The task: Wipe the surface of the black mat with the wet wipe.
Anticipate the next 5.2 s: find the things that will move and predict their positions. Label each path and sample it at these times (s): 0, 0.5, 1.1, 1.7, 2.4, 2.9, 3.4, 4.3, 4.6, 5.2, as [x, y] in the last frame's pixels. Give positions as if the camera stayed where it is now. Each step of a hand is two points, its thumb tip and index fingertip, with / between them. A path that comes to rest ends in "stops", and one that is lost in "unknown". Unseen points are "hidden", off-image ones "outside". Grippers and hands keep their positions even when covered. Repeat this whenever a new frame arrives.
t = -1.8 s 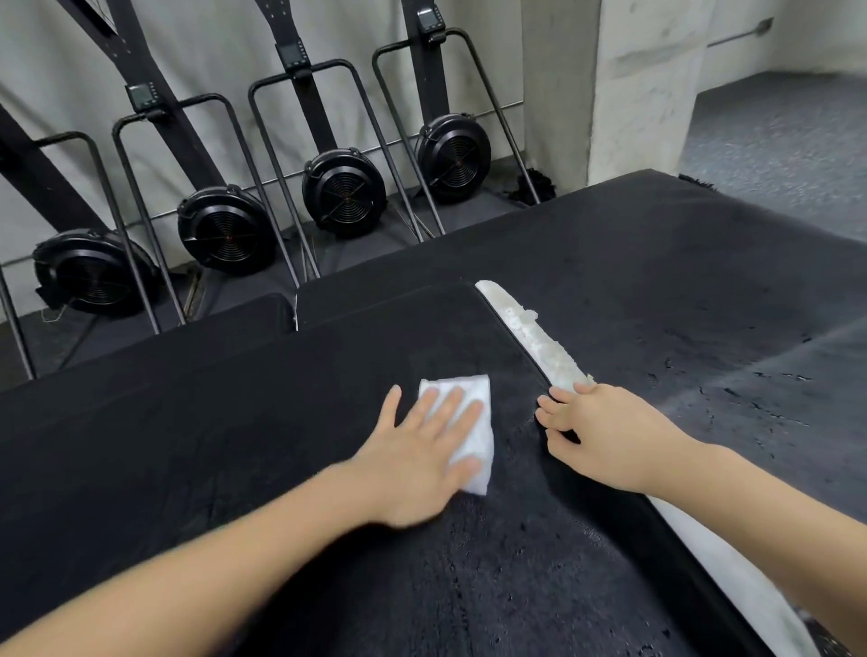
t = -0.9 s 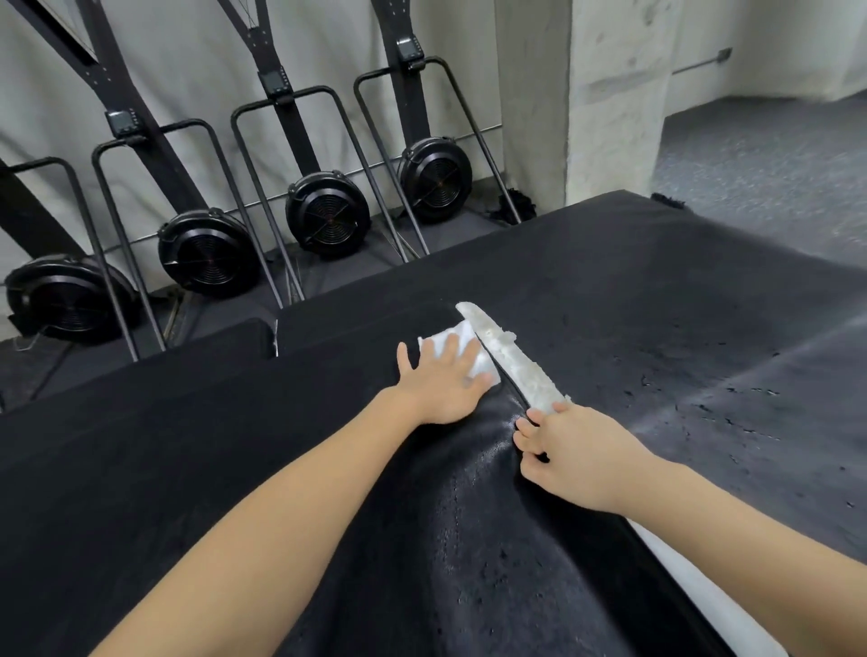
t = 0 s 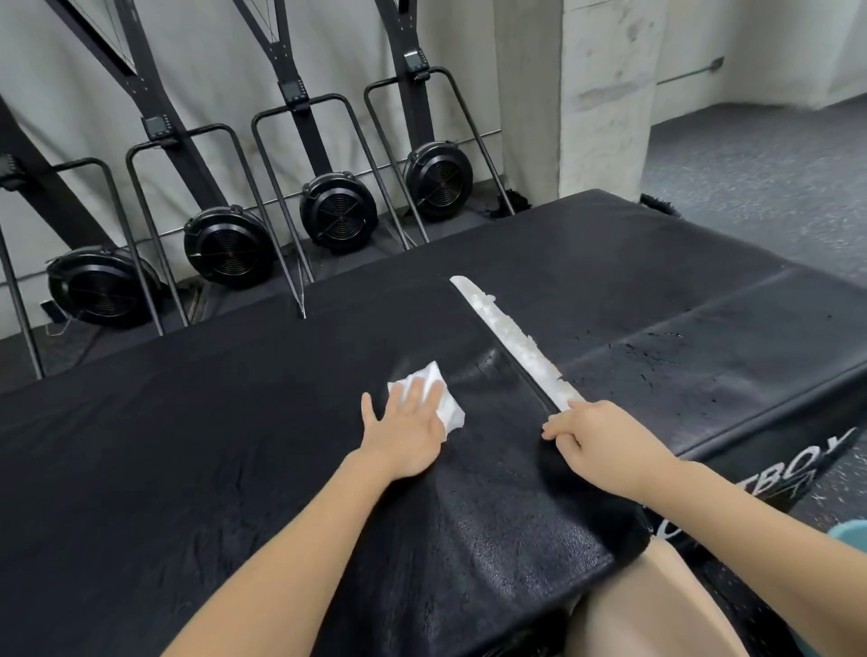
white wet wipe: [427, 400] [400, 452] [574, 499] [425, 616] [579, 526] [499, 403] [534, 412] [503, 361] [494, 355] [560, 441]
left hand: [431, 418]/[438, 382] [407, 470]/[412, 427] [599, 519]/[580, 458] [434, 656]/[427, 569] [604, 561]/[582, 489] [514, 414]/[498, 375] [547, 429]/[549, 392] [497, 378]/[499, 340] [486, 365]/[493, 356] [547, 454]/[570, 432]
right hand: [566, 428]/[539, 434] [572, 441]/[548, 445] [584, 431]/[546, 439] [583, 471]/[551, 446] [596, 446]/[556, 450] [598, 438]/[560, 436] [596, 446]/[565, 456] [594, 448]/[590, 472] [589, 439]/[597, 461] [595, 407]/[567, 413]

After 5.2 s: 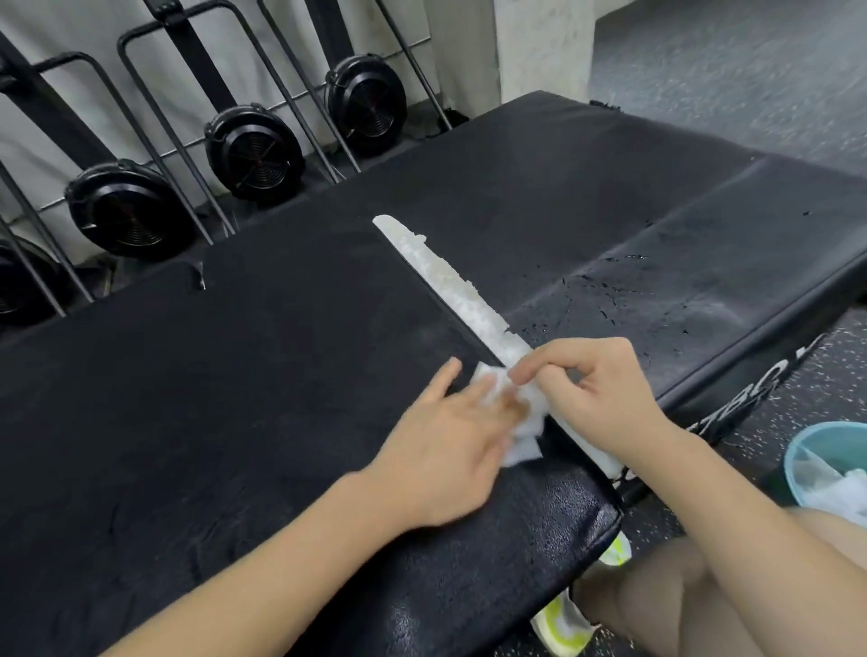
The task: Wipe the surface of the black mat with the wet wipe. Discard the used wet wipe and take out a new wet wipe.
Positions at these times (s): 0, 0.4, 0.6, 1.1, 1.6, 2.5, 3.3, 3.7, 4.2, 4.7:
white wet wipe: [509, 412] [420, 324] [393, 279] [365, 216] [417, 279] [170, 566] outside outside hidden hidden
left hand: [494, 432]/[521, 398] [422, 339]/[422, 303] [395, 291]/[392, 265] [360, 235]/[362, 232] [413, 290]/[410, 292] [191, 574]/[202, 530] outside outside outside outside
right hand: [546, 368]/[513, 381] [504, 400]/[477, 400] [478, 395]/[476, 411] [472, 372]/[498, 401] [479, 351]/[518, 382] [512, 514]/[499, 500] outside/[301, 647] outside outside outside

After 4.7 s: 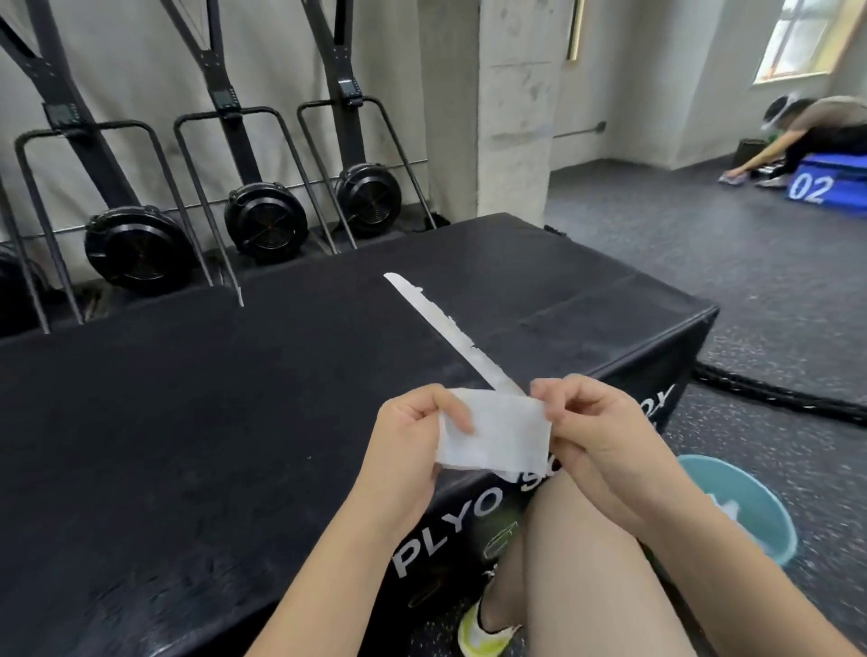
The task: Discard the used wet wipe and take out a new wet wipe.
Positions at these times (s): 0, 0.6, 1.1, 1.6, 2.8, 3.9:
white wet wipe: [494, 432] outside outside outside outside outside
left hand: [451, 432]/[469, 431] [822, 527]/[847, 510] outside outside outside outside
right hand: [526, 427]/[549, 422] outside outside outside outside outside

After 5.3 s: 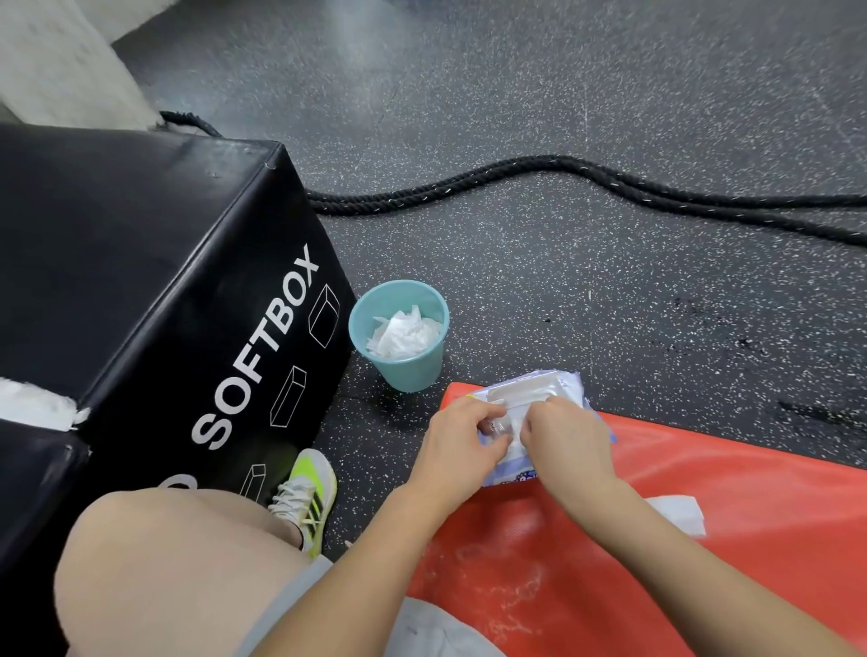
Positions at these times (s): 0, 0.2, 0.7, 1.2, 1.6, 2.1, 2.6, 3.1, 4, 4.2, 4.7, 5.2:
white wet wipe: hidden hidden [516, 418] [531, 402] [534, 380] [503, 270] [486, 304] [485, 312] [427, 306] [341, 289] outside outside
purple wet wipe pack: [532, 425] [533, 425] [530, 426] [533, 425] [542, 423] [531, 419] [530, 418] [531, 421] [513, 426] stops
left hand: [505, 435]/[507, 408] [504, 433]/[506, 407] [514, 433]/[511, 401] [513, 430]/[509, 405] [512, 430]/[508, 403] [545, 441]/[535, 414] [560, 453]/[538, 407] [529, 410]/[517, 429] [417, 317]/[415, 318] [352, 295]/[313, 251] outside unknown
right hand: [547, 469]/[546, 455] [537, 431]/[537, 422] [529, 424]/[533, 427] [539, 388]/[540, 395] [544, 342]/[555, 346] [536, 223]/[550, 237] [504, 262]/[513, 275] [502, 275]/[516, 286] [442, 270]/[457, 283] [355, 261]/[357, 269] outside unknown

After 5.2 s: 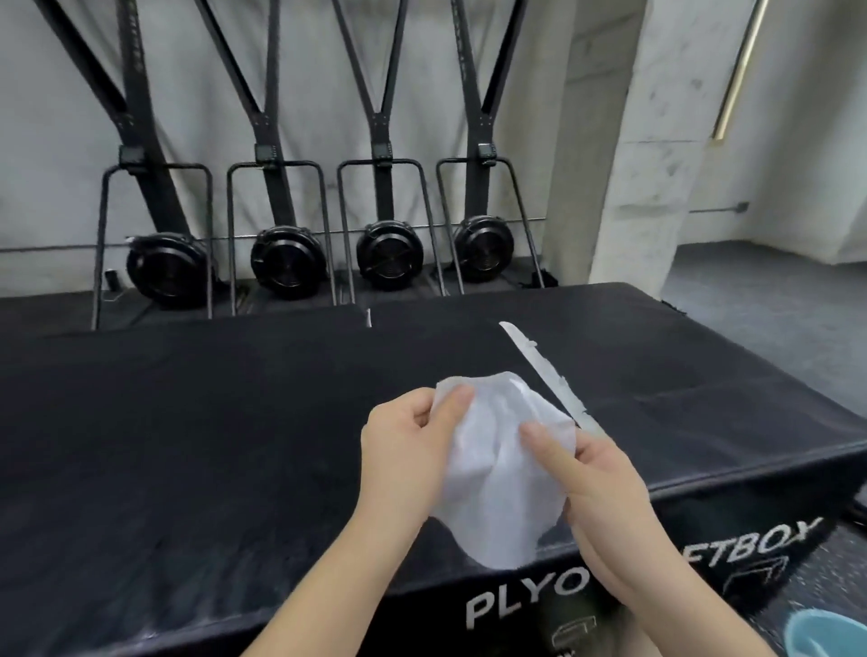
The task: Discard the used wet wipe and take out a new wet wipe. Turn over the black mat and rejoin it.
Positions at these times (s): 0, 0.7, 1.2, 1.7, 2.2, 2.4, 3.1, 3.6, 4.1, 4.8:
white wet wipe: [500, 465] [480, 453] [514, 450] [543, 465] [528, 459] [540, 479] [866, 624] outside outside hidden
left hand: [470, 379]/[441, 431] [431, 448]/[451, 448] [424, 428]/[456, 436] [485, 419]/[498, 404] [542, 435]/[548, 426] [535, 445]/[544, 439] [743, 553]/[815, 579] outside outside [514, 544]/[508, 502]
right hand: [524, 418]/[524, 465] [543, 430]/[529, 417] [557, 417]/[557, 414] [595, 403]/[560, 418] [553, 430]/[513, 429] [561, 472]/[540, 459] outside outside outside [542, 530]/[551, 544]

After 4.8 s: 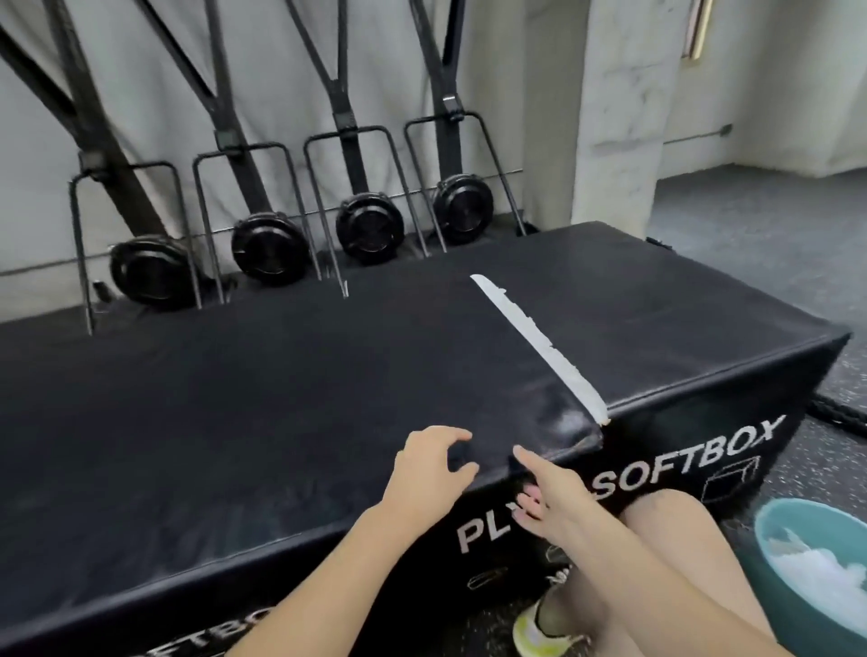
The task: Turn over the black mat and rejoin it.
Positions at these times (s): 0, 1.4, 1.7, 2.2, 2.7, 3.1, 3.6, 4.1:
black mat with white edge strip: [257, 427] [42, 344] outside outside outside outside [89, 190] [148, 258]
left hand: [476, 464]/[471, 430] outside outside outside outside outside outside outside
right hand: [505, 451]/[518, 464] outside outside outside outside outside [158, 185]/[69, 67] [209, 418]/[257, 327]

